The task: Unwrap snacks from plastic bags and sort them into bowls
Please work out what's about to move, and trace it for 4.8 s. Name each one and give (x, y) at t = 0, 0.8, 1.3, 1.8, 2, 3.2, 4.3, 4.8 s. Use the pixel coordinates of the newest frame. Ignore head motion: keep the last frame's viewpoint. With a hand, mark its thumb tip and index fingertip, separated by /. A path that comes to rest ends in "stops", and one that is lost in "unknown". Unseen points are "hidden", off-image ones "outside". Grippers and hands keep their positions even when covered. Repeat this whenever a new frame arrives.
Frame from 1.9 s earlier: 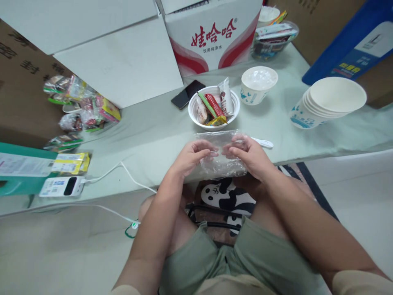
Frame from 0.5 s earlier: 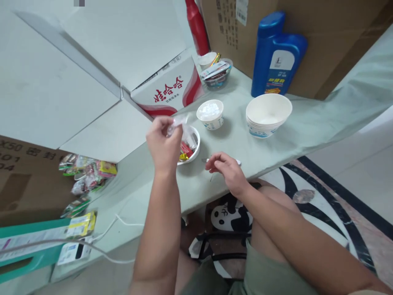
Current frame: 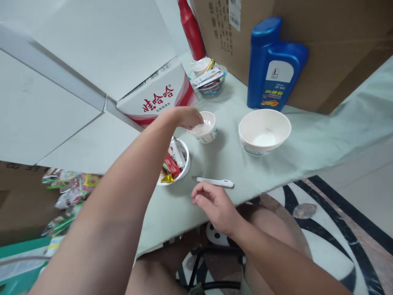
clear plastic wrap: (183, 141) (203, 127) stops
clear plastic wrap: hidden hidden hidden hidden hidden (147, 225) (166, 216) (167, 208)
pink and yellow snack packets: (92, 180) (92, 180) (92, 180) (92, 180) (92, 180) (174, 210) (174, 212) (174, 205)
white utility knife: (215, 182) (215, 182) (215, 182) (215, 182) (215, 182) (215, 182) (210, 187) (186, 217)
right hand: (195, 198)/(193, 201) (188, 202)/(185, 208) (187, 202)/(198, 213) (145, 242)/(168, 244) (106, 221)/(113, 216) unknown

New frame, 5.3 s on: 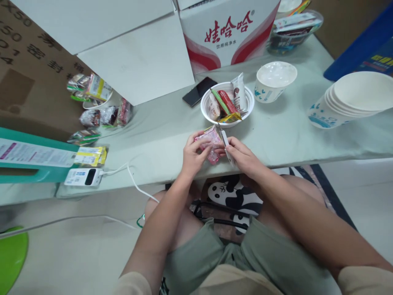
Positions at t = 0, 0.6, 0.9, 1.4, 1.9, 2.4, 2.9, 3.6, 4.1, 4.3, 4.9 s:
clear plastic wrap: (212, 143) (209, 143) (211, 144) (213, 145) (218, 144) (216, 144) (203, 162) (203, 148) (215, 149) (216, 154) (213, 154)
pink and yellow snack packets: (212, 144) (211, 144) (211, 146) (215, 146) (218, 145) (217, 146) (215, 145) (220, 140) (227, 99) (231, 80) (220, 99)
white utility knife: (227, 145) (219, 148) (239, 160) (268, 138) (274, 137) stops
left hand: (212, 146)/(208, 141) (211, 145)/(201, 138) (207, 144)/(198, 139) (200, 142)/(198, 144) (183, 143)/(184, 146) (198, 147)/(198, 148) (189, 149)/(184, 151) (186, 139)/(185, 141) (183, 135)/(181, 138) (184, 135)/(181, 137) (190, 131)/(187, 135)
right hand: (221, 144)/(220, 147) (219, 152)/(223, 161) (239, 162)/(246, 172) (256, 143)/(250, 133) (254, 148)/(250, 151) (234, 150)/(231, 152) (221, 155)/(216, 155) (223, 150)/(218, 135) unknown

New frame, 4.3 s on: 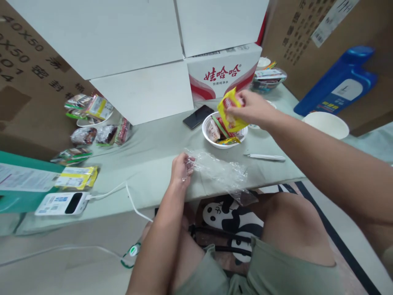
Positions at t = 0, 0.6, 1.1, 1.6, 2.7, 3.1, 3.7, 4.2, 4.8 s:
clear plastic wrap: (220, 173) (218, 173) (217, 175) (232, 189) (234, 187) (217, 177) (224, 169) (227, 167) (229, 176)
pink and yellow snack packets: (232, 111) (221, 124) (227, 123) stops
left hand: (190, 154)/(187, 157) (196, 151)/(193, 155) (199, 159)/(189, 158) (208, 171)/(204, 160) (193, 155)/(186, 157) (182, 161)/(175, 158) (198, 169)/(197, 172) (199, 166)/(196, 161) (202, 155)/(205, 155)
right hand: (228, 111)/(232, 104) (223, 132)/(226, 115) (236, 163)/(234, 162) (258, 151)/(263, 147) (252, 190)/(260, 197) (252, 190)/(263, 199) (252, 165)/(254, 169) (264, 161)/(272, 149) (240, 179)/(239, 179)

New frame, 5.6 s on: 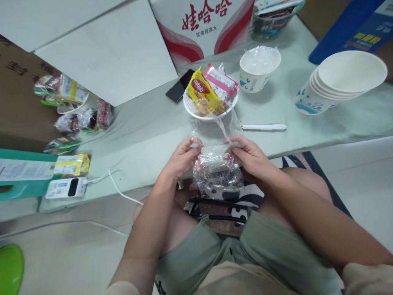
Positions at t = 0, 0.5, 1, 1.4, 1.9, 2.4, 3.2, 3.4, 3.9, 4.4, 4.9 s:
clear plastic wrap: (216, 160) (214, 168) (218, 147) (216, 155) (223, 131) (258, 53) (246, 77) (254, 67) (260, 66) stops
pink and yellow snack packets: (212, 89) (212, 89) (212, 89) (212, 89) (212, 89) (212, 89) (212, 89) (212, 89) (212, 89) (211, 83) (227, 67)
round white bowl of snacks: (211, 98) (211, 98) (211, 98) (211, 98) (211, 98) (211, 98) (211, 98) (211, 98) (211, 96) (207, 99) (220, 84)
left hand: (204, 149)/(201, 147) (208, 151)/(201, 151) (210, 151)/(208, 150) (200, 143)/(202, 151) (232, 125)/(231, 121) (267, 42)/(263, 47) (258, 68)/(263, 69) (273, 26)/(273, 33) (209, 78)/(195, 72) (218, 121)/(201, 89) (228, 101)/(214, 73)
right hand: (228, 147)/(222, 145) (228, 149)/(228, 154) (222, 152)/(226, 147) (241, 141)/(231, 152) (239, 129)/(240, 126) (266, 108)/(257, 105) (253, 120)/(249, 123) (253, 120)/(251, 125) (260, 113)/(254, 106) (254, 85)/(249, 80) (267, 79)/(259, 76)

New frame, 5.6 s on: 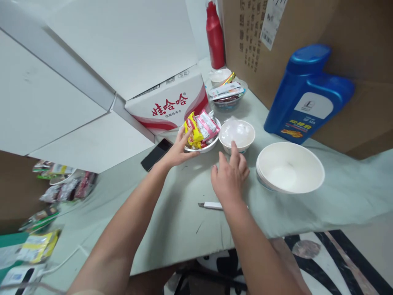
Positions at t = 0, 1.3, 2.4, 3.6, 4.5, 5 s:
clear plastic wrap: (236, 132) (242, 139) (245, 99) hidden hidden hidden
pink and yellow snack packets: (201, 128) (227, 87) stops
round white bowl of snacks: (201, 135) (224, 99) stops
paper cup with blue print: (236, 138) (242, 142) (243, 106) hidden hidden hidden
square white bowl: (61, 177) (61, 177) (61, 177) (61, 177) (57, 182) (92, 185)
bunch of assorted wrapped snacks: (54, 170) (54, 170) (54, 170) (54, 170) (52, 165) (59, 178)
left hand: (201, 154)/(192, 128) (225, 156)/(239, 142) (239, 119)/(236, 96) (14, 292)/(21, 292) (13, 292)/(25, 294) (7, 294)/outside
right hand: (219, 166)/(218, 154) (224, 163)/(222, 158) (219, 164)/(216, 159) (58, 227)/(62, 228) (47, 183)/(50, 182) unknown

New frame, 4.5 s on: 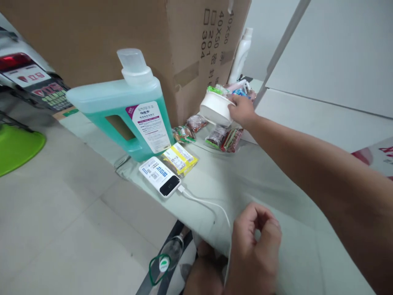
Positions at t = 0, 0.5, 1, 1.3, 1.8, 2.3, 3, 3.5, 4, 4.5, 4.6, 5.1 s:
square white bowl: (217, 108) (264, 144) (347, 206) outside outside outside outside outside outside outside outside outside
small plastic-wrapped snack: hidden hidden hidden (307, 151) (270, 157) (268, 179) (334, 213) (334, 213) (325, 211) (309, 202) stops
bunch of assorted wrapped snacks: (222, 91) (216, 106) (211, 120) stops
left hand: (275, 219)/(275, 230) (285, 222)/(285, 237) (304, 225)/(305, 240) (362, 255)/(352, 259) (321, 232)/(317, 237) (307, 228)/(304, 236) (383, 274)/(369, 261) outside (337, 228)/(336, 222) (313, 229)/(309, 212) (311, 227)/(308, 211) (299, 217)/(302, 206)

